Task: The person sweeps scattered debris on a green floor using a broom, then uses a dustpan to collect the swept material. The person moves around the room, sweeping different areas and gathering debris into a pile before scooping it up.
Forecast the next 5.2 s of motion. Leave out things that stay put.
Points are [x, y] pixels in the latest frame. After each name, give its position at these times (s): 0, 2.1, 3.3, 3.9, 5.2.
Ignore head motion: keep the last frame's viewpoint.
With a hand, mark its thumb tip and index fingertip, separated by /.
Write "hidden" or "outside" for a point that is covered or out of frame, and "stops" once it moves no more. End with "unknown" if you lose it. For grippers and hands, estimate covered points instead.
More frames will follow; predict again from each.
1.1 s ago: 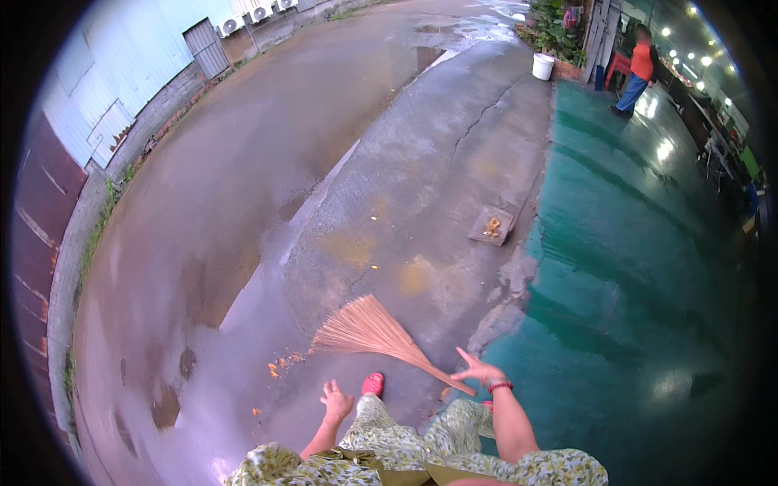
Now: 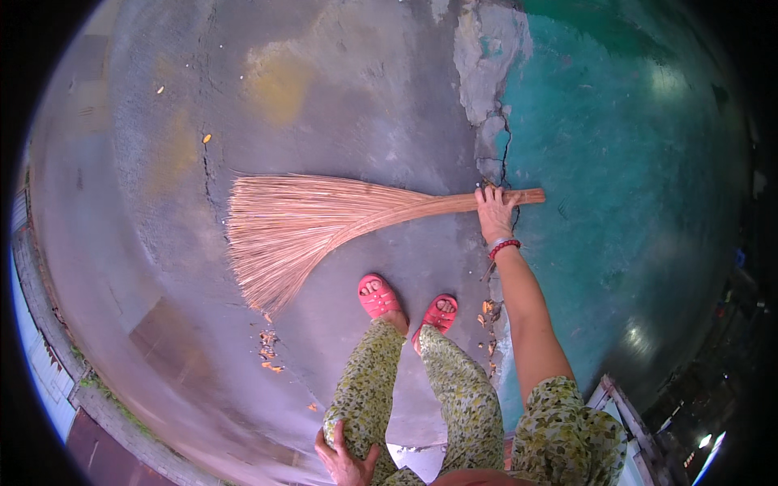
straw stick broom: [365, 209] [485, 438] [450, 484] [487, 483] outside
left hand: [379, 453]/[339, 425] [479, 443]/[467, 422] outside/[455, 478] outside/[466, 471] outside/[460, 471]
right hand: [488, 213]/[483, 194] outside/[455, 484] outside outside outside

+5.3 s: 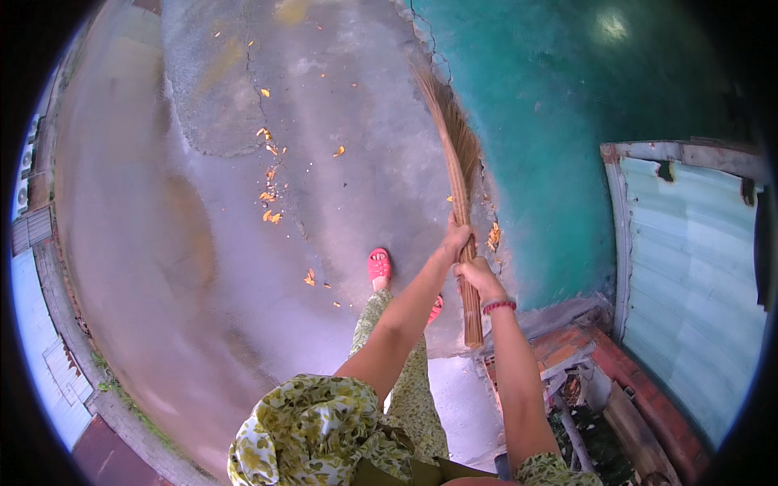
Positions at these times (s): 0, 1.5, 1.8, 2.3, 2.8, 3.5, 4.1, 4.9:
straw stick broom: [458, 180] [501, 311] [494, 318] [495, 331] [501, 333] [513, 374] [495, 398] [411, 408]
left hand: [478, 234]/[462, 209] [494, 373]/[488, 348] [497, 381]/[487, 361] [494, 388]/[482, 362] [496, 390]/[486, 365] [493, 423]/[486, 399] [468, 435]/[470, 415] [415, 439]/[410, 426]
right hand: [461, 276]/[461, 269] [471, 404]/[475, 397] [481, 420]/[484, 415] [475, 423]/[476, 416] [476, 425]/[478, 420] [470, 447]/[469, 441] [440, 451]/[443, 445] [402, 461]/[403, 457]

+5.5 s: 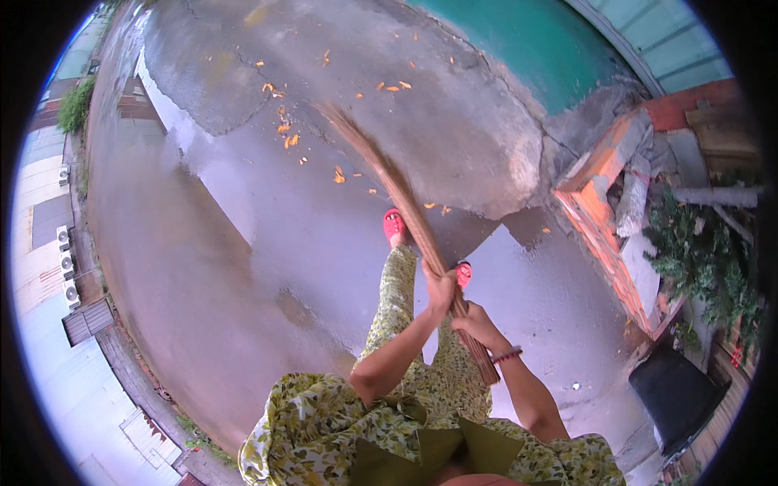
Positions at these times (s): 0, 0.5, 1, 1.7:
straw stick broom: [405, 203] [471, 108] [407, 98] [326, 106]
left hand: [454, 274]/[435, 254] [481, 165]/[483, 162] [437, 177]/[428, 165] [377, 168]/[374, 164]
right hand: [455, 323]/[456, 317] [444, 182]/[448, 183] [412, 222]/[416, 216] [350, 210]/[357, 207]

